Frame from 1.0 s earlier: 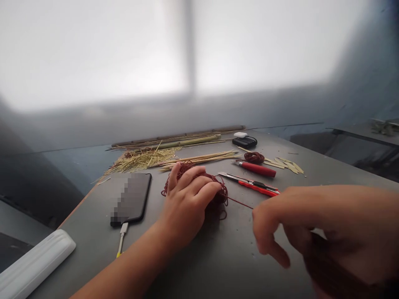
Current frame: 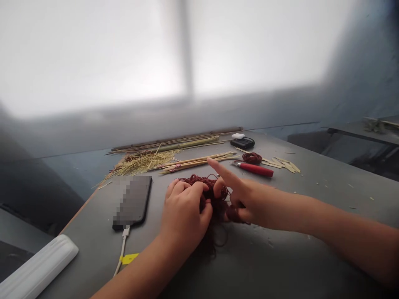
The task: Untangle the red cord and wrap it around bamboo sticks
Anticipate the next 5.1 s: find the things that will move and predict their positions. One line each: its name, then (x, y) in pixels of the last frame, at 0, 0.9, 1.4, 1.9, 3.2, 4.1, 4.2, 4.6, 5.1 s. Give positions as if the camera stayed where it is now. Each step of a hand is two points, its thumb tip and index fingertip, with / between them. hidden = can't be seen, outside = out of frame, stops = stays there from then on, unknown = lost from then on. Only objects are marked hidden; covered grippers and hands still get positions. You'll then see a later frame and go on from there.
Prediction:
large tangled bundle of red cord: (204, 201) (201, 200) (210, 203) (218, 208) (203, 194) (195, 199) stops
small coil of red cord: (234, 214) (279, 123) (279, 174) (235, 168) (262, 161) (241, 176) (239, 177) stops
left hand: (205, 201)/(209, 194) (193, 194)/(193, 193) (203, 193)/(206, 198) (215, 202)/(218, 201) (200, 192)/(200, 185) (243, 272)/(250, 264) (242, 272)/(249, 266) (238, 268)/(245, 271) (160, 144)/(172, 140)
right hand: (231, 215)/(206, 161) (275, 123)/(274, 94) (257, 166)/(230, 143) (235, 166)/(220, 163) (245, 151)/(243, 151) (228, 168)/(228, 166) (227, 169)/(227, 167) (227, 170)/(226, 168) (224, 170)/(224, 170)

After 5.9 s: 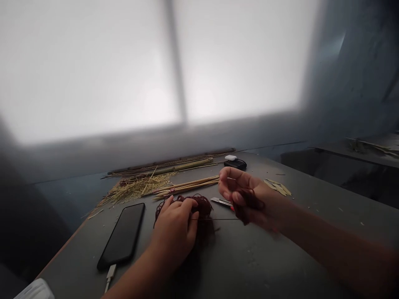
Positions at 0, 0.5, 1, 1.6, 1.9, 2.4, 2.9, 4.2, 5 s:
large tangled bundle of red cord: (196, 216) (207, 230) (206, 273) (204, 233) (210, 236) (211, 249) (215, 251) (197, 246) (199, 260)
small coil of red cord: (246, 203) (221, 195) (212, 236) (237, 248) (219, 201) (211, 209) (204, 209) (178, 201) (188, 208)
red and black utility knife: (229, 206) (229, 206) (229, 206) (229, 206) (229, 206) (229, 206) (229, 206) (247, 213) (231, 212)
left hand: (194, 213)/(198, 210) (200, 225)/(203, 220) (210, 239)/(211, 233) (201, 223)/(201, 229) (213, 226)/(206, 209) (209, 217)/(208, 212) (207, 214)/(210, 214) (177, 194)/(183, 199) (186, 199)/(192, 207)
right hand: (228, 197)/(223, 183) (220, 195)/(208, 194) (195, 241)/(193, 224) (218, 232)/(227, 227) (206, 195)/(215, 188) (200, 205)/(212, 195) (205, 209)/(209, 199) (238, 214)/(234, 210) (219, 219)/(217, 224)

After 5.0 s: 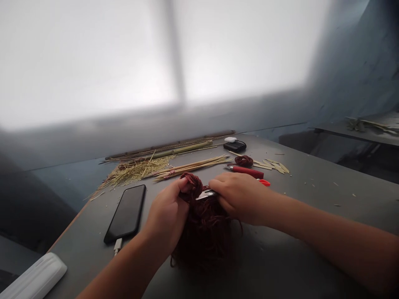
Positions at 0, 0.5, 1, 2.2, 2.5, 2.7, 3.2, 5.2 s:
large tangled bundle of red cord: (203, 233) (211, 248) hidden (204, 226) (203, 227) (204, 225) (207, 215) (205, 216)
small coil of red cord: (191, 186) (199, 192) hidden (196, 190) (198, 187) (198, 187) (188, 185) (185, 178)
small coil of red cord: (244, 161) (244, 161) (244, 161) (244, 161) (244, 161) (244, 161) (244, 161) (243, 142)
red and black utility knife: (234, 189) (229, 202) (228, 211) (233, 197) (235, 194) (235, 191) (250, 194) (251, 194)
left hand: (188, 177)/(194, 185) (199, 182)/(201, 198) unknown
right hand: (221, 196)/(219, 201) (219, 212)/(215, 213) (222, 220)/(219, 226) (220, 209)/(228, 211) (220, 205)/(228, 206) (223, 205)/(230, 206) (232, 184)/(232, 187) (242, 143)/(242, 146)

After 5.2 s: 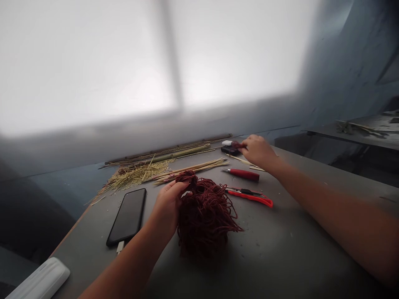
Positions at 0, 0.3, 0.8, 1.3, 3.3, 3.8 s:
large tangled bundle of red cord: (204, 216) (204, 216) (210, 228) (216, 228) (216, 228) (217, 208)
small coil of red cord: (186, 179) (186, 179) (196, 176) (199, 189) hidden (91, 228)
small coil of red cord: (239, 145) (234, 139) (201, 181) (204, 186) hidden (91, 223)
left hand: (189, 182)/(191, 180) (188, 181)/(191, 179) (196, 175)/(205, 180) (210, 189)/(203, 186) (159, 195)/(160, 191) (226, 230)/(209, 187)
right hand: (238, 147)/(239, 149) (235, 142)/(233, 144) (206, 192)/(202, 195) (205, 204)/(204, 177) (223, 184)/(228, 186) (240, 237)/(219, 203)

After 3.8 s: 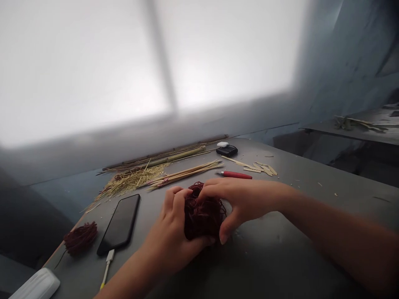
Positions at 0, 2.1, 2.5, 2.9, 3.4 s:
large tangled bundle of red cord: (203, 214) (177, 192) (181, 199) (187, 204) (190, 211)
left hand: (210, 237)/(195, 193) (174, 191)/(165, 180) (176, 190)/(173, 184) (185, 198)/(187, 192) (190, 207)/(188, 200)
right hand: (221, 245)/(203, 209) (188, 193)/(190, 197) (189, 193)/(192, 183) (184, 208)/(182, 195) (184, 198)/(195, 199)

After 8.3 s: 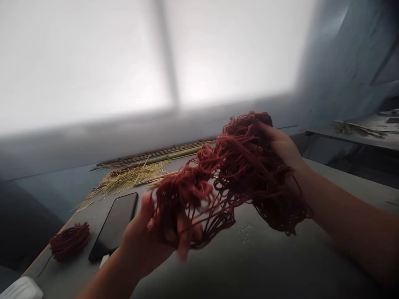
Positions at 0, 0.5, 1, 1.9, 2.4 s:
large tangled bundle of red cord: (240, 170) (246, 158) (251, 151) (214, 188) (201, 187)
left hand: (158, 188)/(184, 225) (150, 182)/(150, 172) (128, 184)/(138, 186) (177, 207)/(182, 204) (167, 194)/(161, 191)
right hand: (250, 123)/(236, 130) (266, 111)/(265, 120) (283, 100)/(281, 102) (244, 141)/(238, 124) (235, 142)/(235, 127)

